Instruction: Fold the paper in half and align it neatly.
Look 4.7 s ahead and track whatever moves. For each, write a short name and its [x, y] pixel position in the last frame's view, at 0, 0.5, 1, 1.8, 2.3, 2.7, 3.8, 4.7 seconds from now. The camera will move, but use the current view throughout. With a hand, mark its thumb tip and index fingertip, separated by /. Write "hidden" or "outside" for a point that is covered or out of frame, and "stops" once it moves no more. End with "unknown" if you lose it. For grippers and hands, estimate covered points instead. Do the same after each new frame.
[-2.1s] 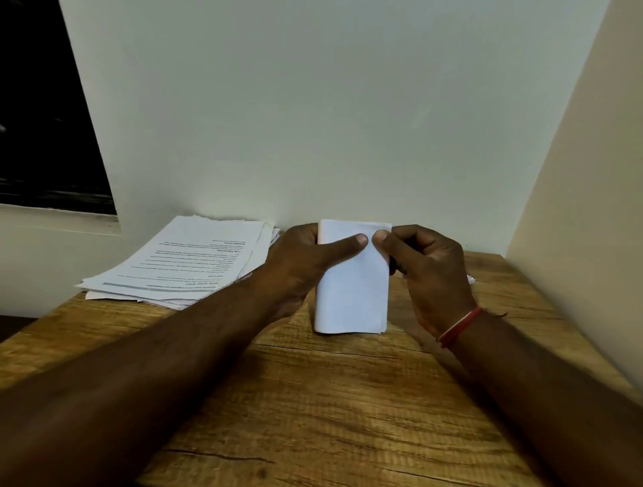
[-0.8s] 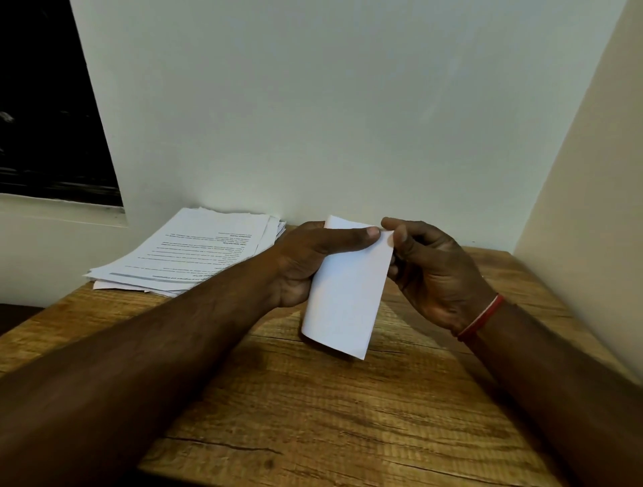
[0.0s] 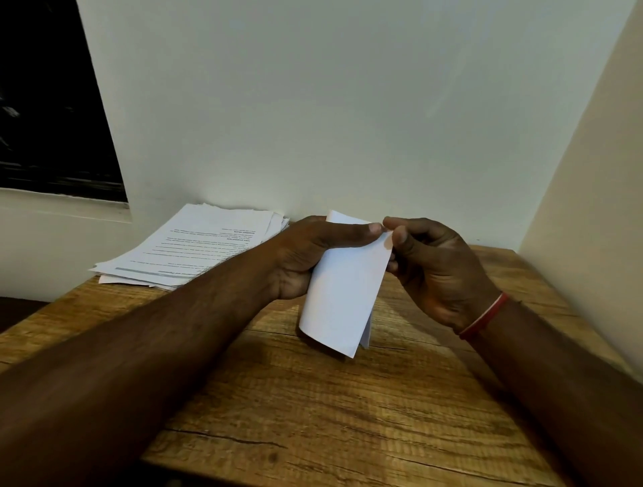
folded white paper: [346, 284] [341, 263] [360, 259] [375, 260] [355, 241] [376, 253] [385, 265] [355, 260]
left hand: [372, 230]/[384, 240] [371, 219]/[360, 220] [369, 221]/[350, 192] [351, 200]/[351, 185] [347, 197]/[353, 174] [364, 211]/[366, 208] [359, 205]/[359, 205] [363, 203]/[356, 211]
right hand: [399, 234]/[387, 225] [394, 230]/[389, 217] [406, 218]/[403, 220] [421, 210]/[413, 217] [393, 220]/[396, 220] [395, 220]/[396, 221] [406, 209]/[409, 213] [395, 223]/[396, 215]

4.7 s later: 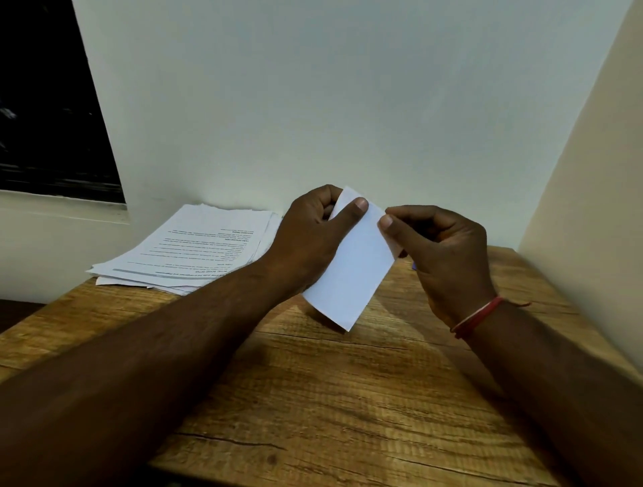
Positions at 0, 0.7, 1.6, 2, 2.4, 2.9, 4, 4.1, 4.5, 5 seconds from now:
folded white paper: [354, 260] [363, 251] [382, 255] [423, 229] [375, 277] [357, 259] [350, 258] [352, 256] [357, 276] [369, 311]
left hand: [361, 203]/[354, 210] [364, 209]/[361, 207] [364, 222]/[361, 224] [326, 212]/[321, 222] [349, 250]/[345, 255] [335, 237]/[334, 240] [370, 248]/[366, 233] [373, 249]/[368, 224] [358, 235]/[367, 248] [327, 272]/[341, 238]
right hand: [393, 223]/[394, 214] [394, 218]/[396, 220] [426, 197]/[422, 200] [476, 192]/[469, 194] [402, 230]/[399, 238] [389, 245]/[389, 238] [398, 221]/[392, 208] [399, 222]/[390, 208] [387, 241]/[389, 246] [398, 278]/[386, 274]

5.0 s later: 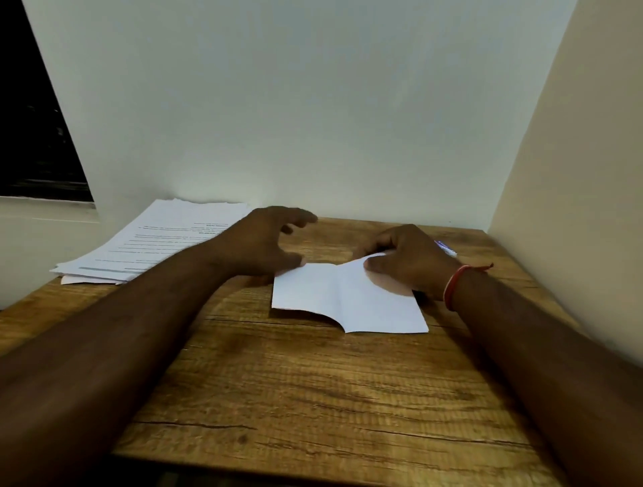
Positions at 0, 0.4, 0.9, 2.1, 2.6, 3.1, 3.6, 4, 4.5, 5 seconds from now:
folded white paper: [344, 295] [349, 307] [351, 307] [349, 311] [347, 318] [341, 302] [332, 282] [334, 245] [329, 220] [338, 201]
left hand: [302, 260]/[314, 226] [346, 276]/[337, 276] [375, 312]/[356, 268] [341, 288]/[321, 267] [335, 300]/[322, 270] [333, 279]/[322, 268] [333, 241]/[330, 247] [310, 199]/[293, 195] [304, 217]/[294, 211] [289, 206]/[284, 200]
right hand: [371, 262]/[359, 258] [359, 264]/[353, 258] [342, 271]/[336, 267] [342, 294]/[355, 264] [341, 306]/[351, 268] [341, 287]/[358, 264] [342, 259]/[357, 251] [376, 221]/[378, 215] [366, 241]/[365, 227] [376, 226]/[377, 215]

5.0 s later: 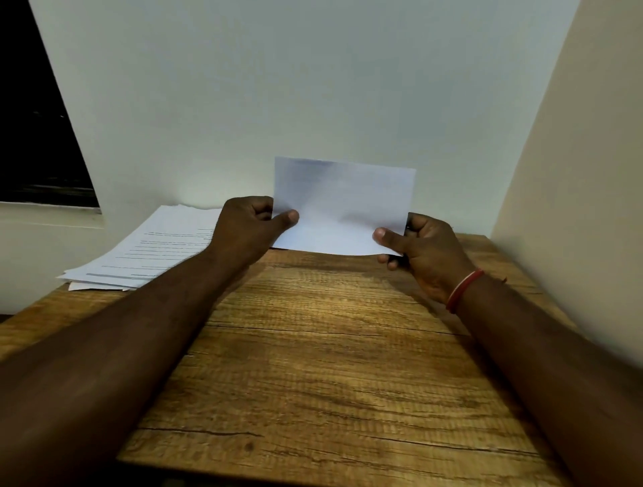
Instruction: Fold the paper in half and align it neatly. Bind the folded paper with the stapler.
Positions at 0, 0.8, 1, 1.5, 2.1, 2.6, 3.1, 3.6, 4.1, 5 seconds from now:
folded white paper: [342, 208] [328, 198] [323, 194] [315, 184] [296, 177] [294, 167] [296, 163] [296, 161] [297, 160] [283, 159]
small blue and silver stapler: hidden hidden hidden [415, 258] [398, 247] [341, 243] [343, 244] [358, 231] [364, 229] [393, 238]
left hand: [293, 213]/[288, 207] [327, 218]/[324, 225] [325, 216]/[321, 222] [323, 215]/[322, 226] [310, 206]/[308, 217] [310, 198]/[313, 217] [313, 196]/[316, 215] [313, 191]/[323, 216] [312, 192]/[323, 215] [302, 194]/[308, 207]
right hand: [379, 233]/[380, 222] [372, 227]/[368, 221] [378, 222]/[375, 221] [432, 196]/[418, 201] [387, 249]/[396, 254] [344, 246]/[336, 236] [341, 252]/[333, 241] [356, 235]/[351, 225] [362, 230]/[355, 224] [385, 245]/[390, 242]

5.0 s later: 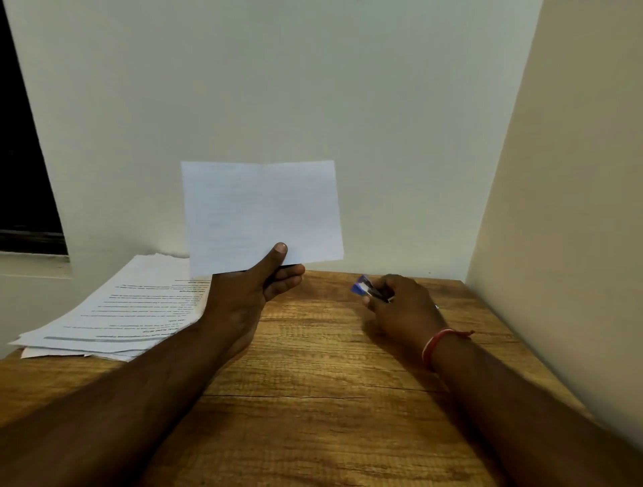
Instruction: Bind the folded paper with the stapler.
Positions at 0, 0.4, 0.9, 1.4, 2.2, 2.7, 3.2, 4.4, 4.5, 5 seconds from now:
folded white paper: [263, 216] [273, 220] [330, 247] [332, 252] [336, 268] [341, 270] [343, 268] [345, 273] [345, 277] [335, 285]
small blue and silver stapler: [373, 290] [369, 320] stops
left hand: [282, 250]/[288, 261] [288, 252]/[291, 259] [269, 250]/[284, 244] [281, 257]/[292, 257] [346, 316]/[305, 212] [286, 260]/[293, 240] [301, 291]/[300, 252] [306, 308]/[314, 290] [306, 312]/[314, 294] [331, 322]/[326, 296]
right hand: [365, 295]/[370, 293] [346, 288]/[356, 274] [379, 272]/[380, 262] [380, 274]/[380, 265] [376, 281]/[375, 270] [394, 278]/[392, 267] [397, 277]/[396, 267] [396, 278]/[394, 266] [395, 278]/[393, 265] [374, 283]/[371, 274]

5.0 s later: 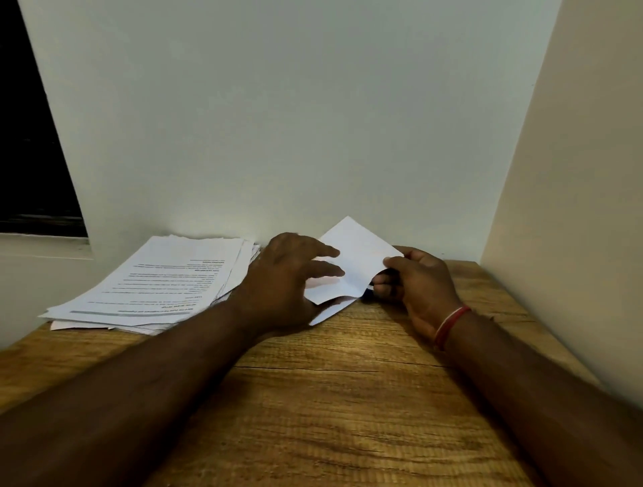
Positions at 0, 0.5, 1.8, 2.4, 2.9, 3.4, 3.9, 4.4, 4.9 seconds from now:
folded white paper: [348, 263] [346, 256] [339, 276] [345, 280] [340, 241] [336, 241] [334, 232] [319, 220] [321, 210]
small blue and silver stapler: [374, 293] [374, 293] [374, 293] [374, 293] [374, 293] [374, 293] [374, 293] [379, 290] [358, 271]
left hand: [344, 299]/[339, 274] [335, 286]/[327, 284] [323, 257]/[324, 256] [350, 272]/[341, 259] [301, 244]/[293, 240] [305, 252]/[301, 249] [311, 258]/[310, 253] [300, 248]/[296, 243] [301, 242]/[298, 236]
right hand: [387, 262]/[384, 253] [386, 264]/[384, 257] [382, 262]/[376, 269] [382, 261]/[377, 262] [394, 241]/[388, 240] [390, 249]/[388, 248] [390, 249]/[391, 250] [371, 299]/[381, 296] [365, 271]/[361, 260]

